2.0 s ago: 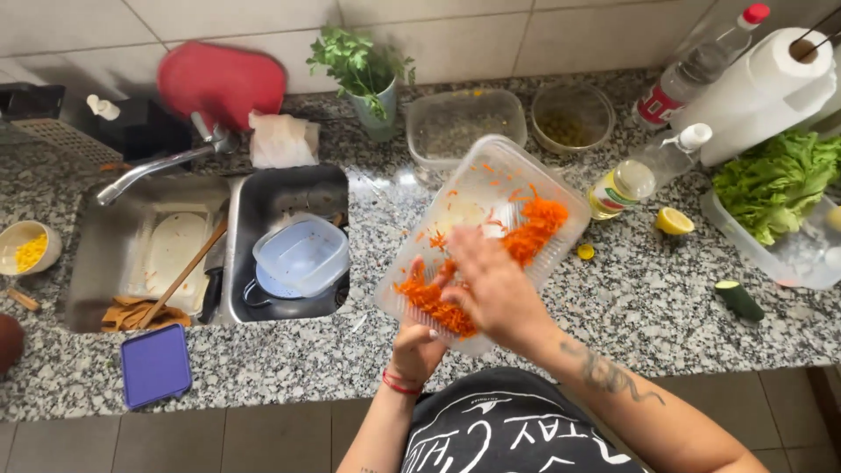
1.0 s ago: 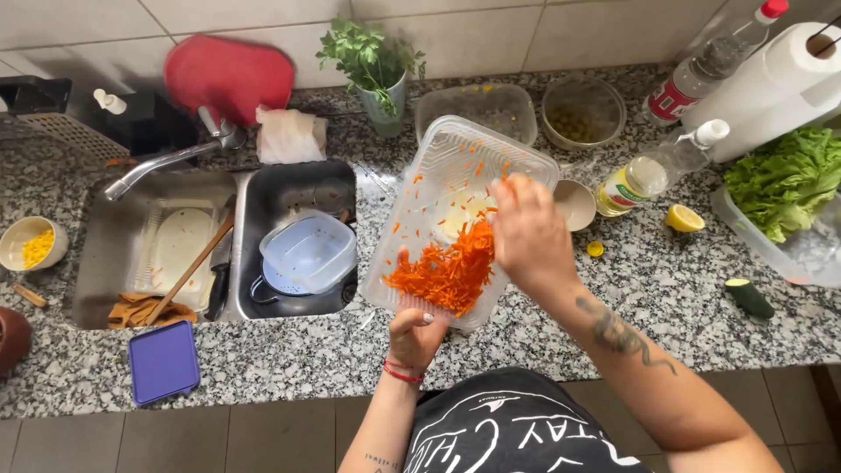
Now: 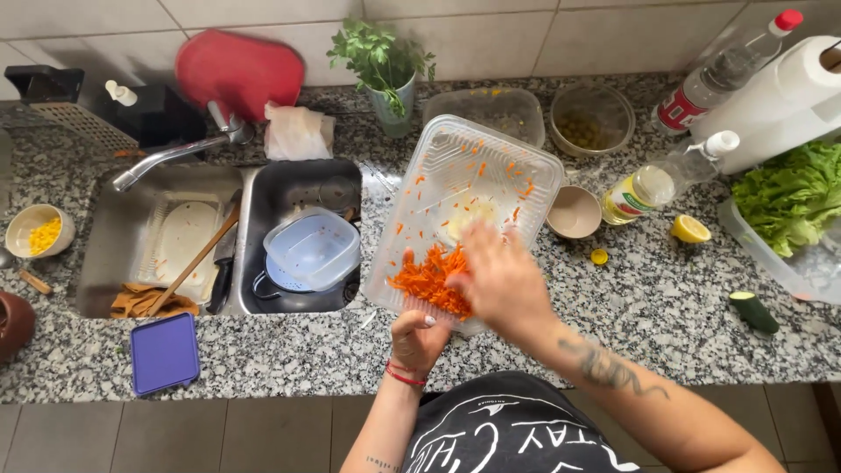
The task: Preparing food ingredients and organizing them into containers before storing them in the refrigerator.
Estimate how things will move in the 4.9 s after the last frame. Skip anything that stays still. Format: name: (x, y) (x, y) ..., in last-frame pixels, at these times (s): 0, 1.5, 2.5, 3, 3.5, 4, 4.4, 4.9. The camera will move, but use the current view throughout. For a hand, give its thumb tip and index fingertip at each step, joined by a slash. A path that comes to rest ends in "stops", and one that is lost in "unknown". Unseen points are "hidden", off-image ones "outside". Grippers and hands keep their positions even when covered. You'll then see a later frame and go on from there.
clear ribbed plastic tray: (464, 219) (487, 235) (471, 235) (463, 229) (462, 224) (457, 224) (452, 223) (462, 223)
pile of grated carrot: (431, 280) (412, 297) (434, 301) (452, 289) (445, 289) (446, 287) (441, 286) (443, 292)
left hand: (424, 324)/(425, 246) (426, 321)/(423, 257) (419, 327)/(413, 252) (430, 331)/(407, 253) (433, 328)/(403, 254) (433, 330)/(399, 257) (427, 328)/(396, 256) (433, 332)/(403, 257)
right hand: (444, 279)/(462, 229) (428, 316)/(401, 284) (454, 300)/(428, 263) (494, 247)/(501, 207) (478, 276)/(470, 239) (493, 266)/(487, 232) (474, 291)/(468, 253) (463, 260)/(455, 218)

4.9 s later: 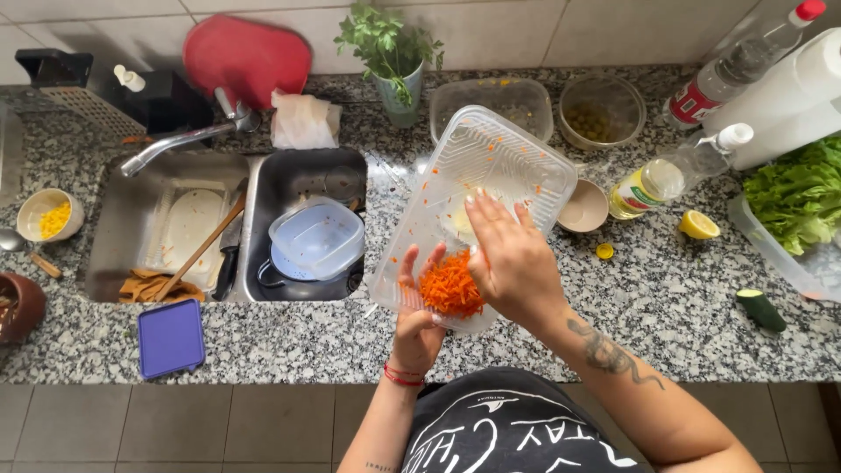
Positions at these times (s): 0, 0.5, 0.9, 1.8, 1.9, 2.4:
clear ribbed plastic tray: (472, 217) (458, 234) (482, 252) (606, 340) (619, 343) (666, 372)
pile of grated carrot: (451, 285) (449, 294) (447, 306) (546, 341) (556, 337) (604, 350)
empty beige bowl: (583, 206) (583, 206) (583, 206) (583, 206) (583, 206) (607, 197)
left hand: (440, 324)/(412, 250) (414, 308)/(402, 254) (398, 277)/(413, 253) (471, 312)/(444, 243) (488, 300)/(458, 239) (602, 224)/(590, 186)
right hand: (472, 253)/(464, 211) (490, 260)/(487, 248) (555, 229)/(557, 202) (681, 352)/(657, 338) (694, 362)/(670, 347) (750, 408)/(723, 386)

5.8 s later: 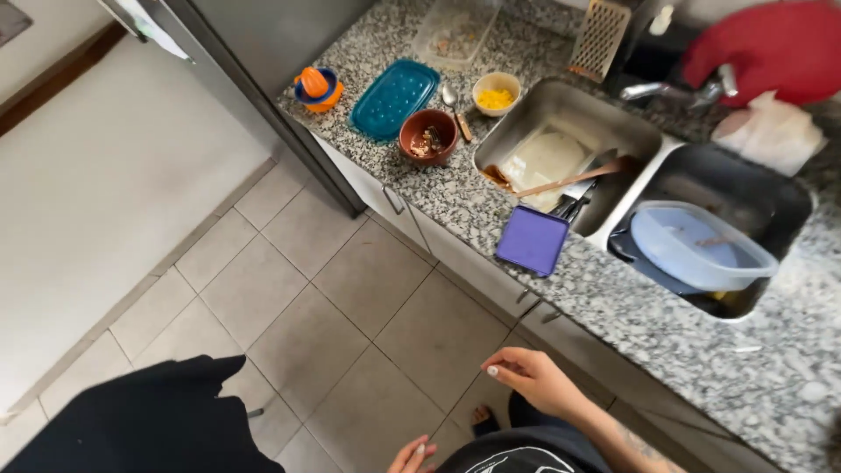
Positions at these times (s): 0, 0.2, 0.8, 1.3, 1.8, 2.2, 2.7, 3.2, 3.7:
fork with dark wooden handle: (434, 142) (434, 142) (437, 125) (447, 147) (464, 155) (472, 156) (433, 148) (440, 154) (440, 154)
beige bowl of corn: (495, 95) (495, 95) (495, 95) (495, 95) (495, 95) (495, 95) (495, 95) (498, 90) (380, 68)
left hand: (421, 448)/(426, 438) (398, 372)/(403, 368) (340, 196)/(348, 197) (391, 104)/(398, 99) (417, 113)/(419, 109) (411, 108)/(423, 92) (384, 93)/(393, 88) (340, 104)/(349, 104) (343, 35)/(368, 43)
right hand: (491, 367)/(484, 374) (470, 294)/(464, 294) (438, 138)/(444, 122) (440, 157)/(441, 142) (453, 148)/(458, 136) (459, 143)/(466, 134) (430, 123)/(439, 118) (497, 88)/(509, 85) (385, 48)/(393, 31)

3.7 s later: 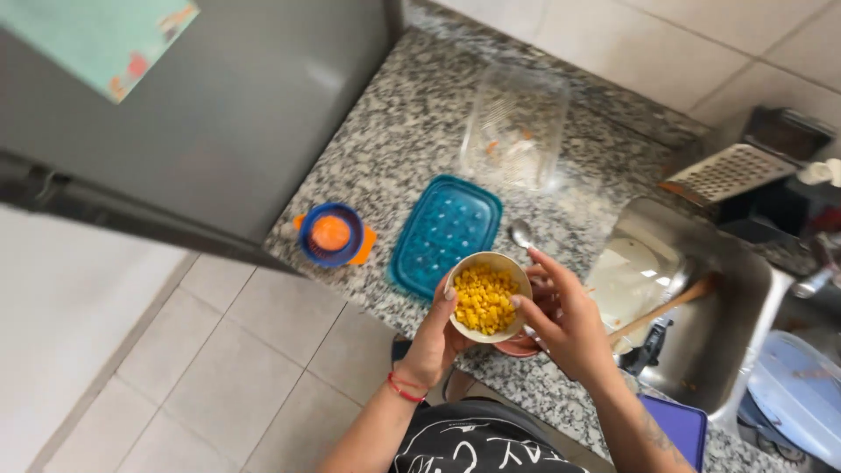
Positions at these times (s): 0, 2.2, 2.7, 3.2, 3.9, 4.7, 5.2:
beige bowl of corn: (488, 297) hidden hidden outside outside outside outside
gray refrigerator door: (145, 230) (174, 236) (262, 403) (311, 433) (312, 422) stops
right hand: (518, 304)/(520, 266) outside outside outside outside outside outside

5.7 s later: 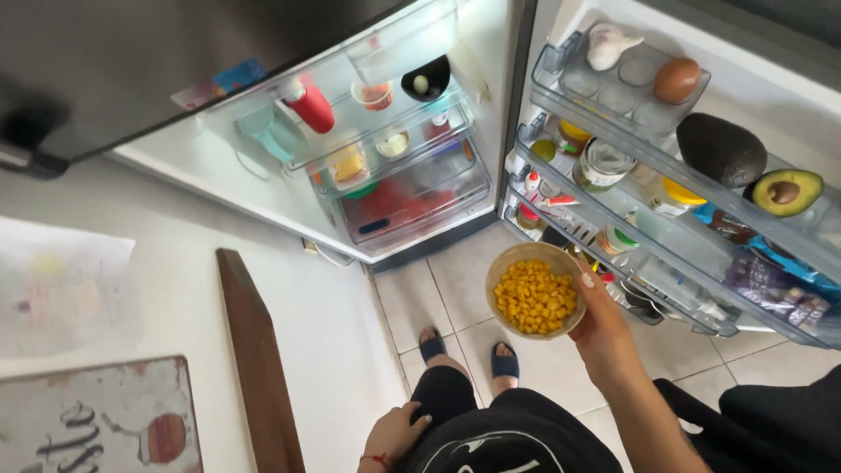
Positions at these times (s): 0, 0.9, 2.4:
beige bowl of corn: (536, 290) (490, 232) (483, 251)
left hand: (429, 416)/(418, 405) (431, 285)/(431, 287) (408, 73)/(408, 89)
right hand: (584, 278)/(563, 258) (523, 219)/(516, 212) (507, 237)/(502, 237)

